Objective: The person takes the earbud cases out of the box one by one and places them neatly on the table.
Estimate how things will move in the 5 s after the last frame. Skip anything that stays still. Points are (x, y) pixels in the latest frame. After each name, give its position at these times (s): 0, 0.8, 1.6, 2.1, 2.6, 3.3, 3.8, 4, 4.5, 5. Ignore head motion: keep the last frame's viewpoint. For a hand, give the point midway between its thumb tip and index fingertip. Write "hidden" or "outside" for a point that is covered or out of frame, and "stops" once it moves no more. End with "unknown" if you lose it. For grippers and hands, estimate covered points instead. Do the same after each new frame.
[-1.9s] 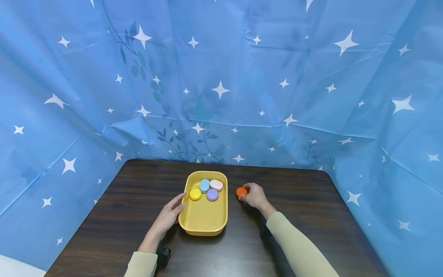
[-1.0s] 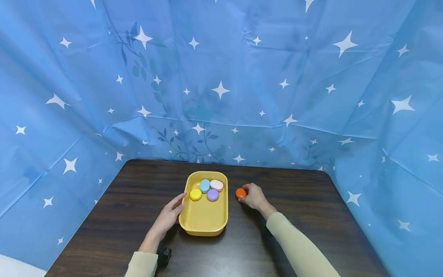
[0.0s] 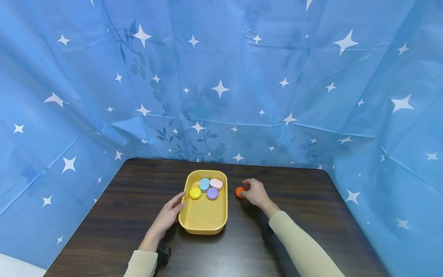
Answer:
right hand: (244, 188) (238, 184) (229, 183) (224, 186) (220, 187) (214, 191) (212, 191) (211, 191) (210, 193) (210, 196)

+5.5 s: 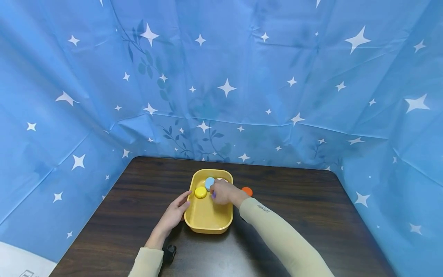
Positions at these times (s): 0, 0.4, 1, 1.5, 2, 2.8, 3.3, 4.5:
purple earbud case: (215, 195) (212, 200) (211, 199) (210, 196) (214, 192) (221, 191) (228, 190) (248, 192)
right hand: (215, 197) (214, 202) (214, 205) (210, 199) (212, 195) (220, 192) (227, 192) (248, 192)

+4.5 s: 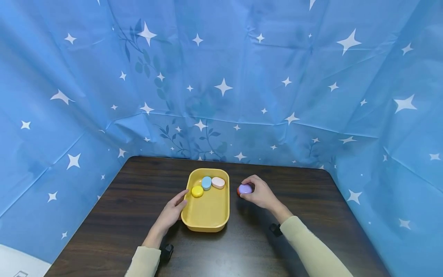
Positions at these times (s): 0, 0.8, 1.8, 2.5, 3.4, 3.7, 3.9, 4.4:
purple earbud case: (245, 189) (255, 187) (255, 191) stops
right hand: (245, 190) (255, 189) (256, 192) (255, 186) (239, 180) (232, 181) (228, 182) (221, 183)

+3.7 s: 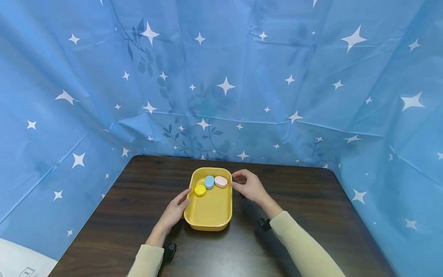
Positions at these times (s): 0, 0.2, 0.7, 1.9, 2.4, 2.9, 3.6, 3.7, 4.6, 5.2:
right hand: (235, 180) (231, 181) (223, 182) (214, 184) (210, 184) (206, 183) (203, 179) (202, 178) (199, 179) (198, 181)

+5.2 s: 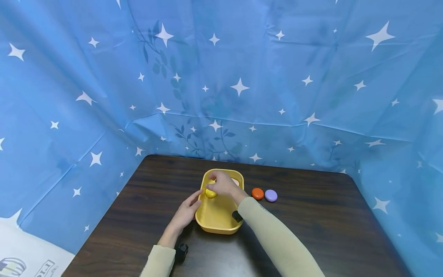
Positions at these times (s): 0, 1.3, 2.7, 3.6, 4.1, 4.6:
right hand: (210, 182) (211, 188) (210, 197) (211, 198) (210, 193) (212, 189)

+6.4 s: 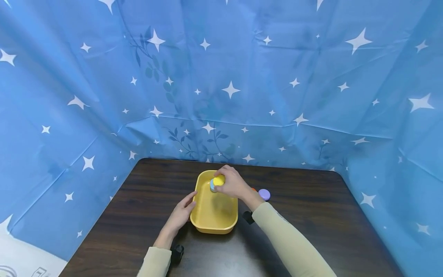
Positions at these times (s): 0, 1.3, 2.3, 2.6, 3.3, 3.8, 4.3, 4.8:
yellow earbud case: (219, 181) (234, 182) (246, 186) (250, 186) (261, 186) (268, 187) (273, 188) (276, 190)
right hand: (217, 183) (232, 185) (245, 188) (249, 188) (260, 187) (266, 187) (273, 188) (277, 189)

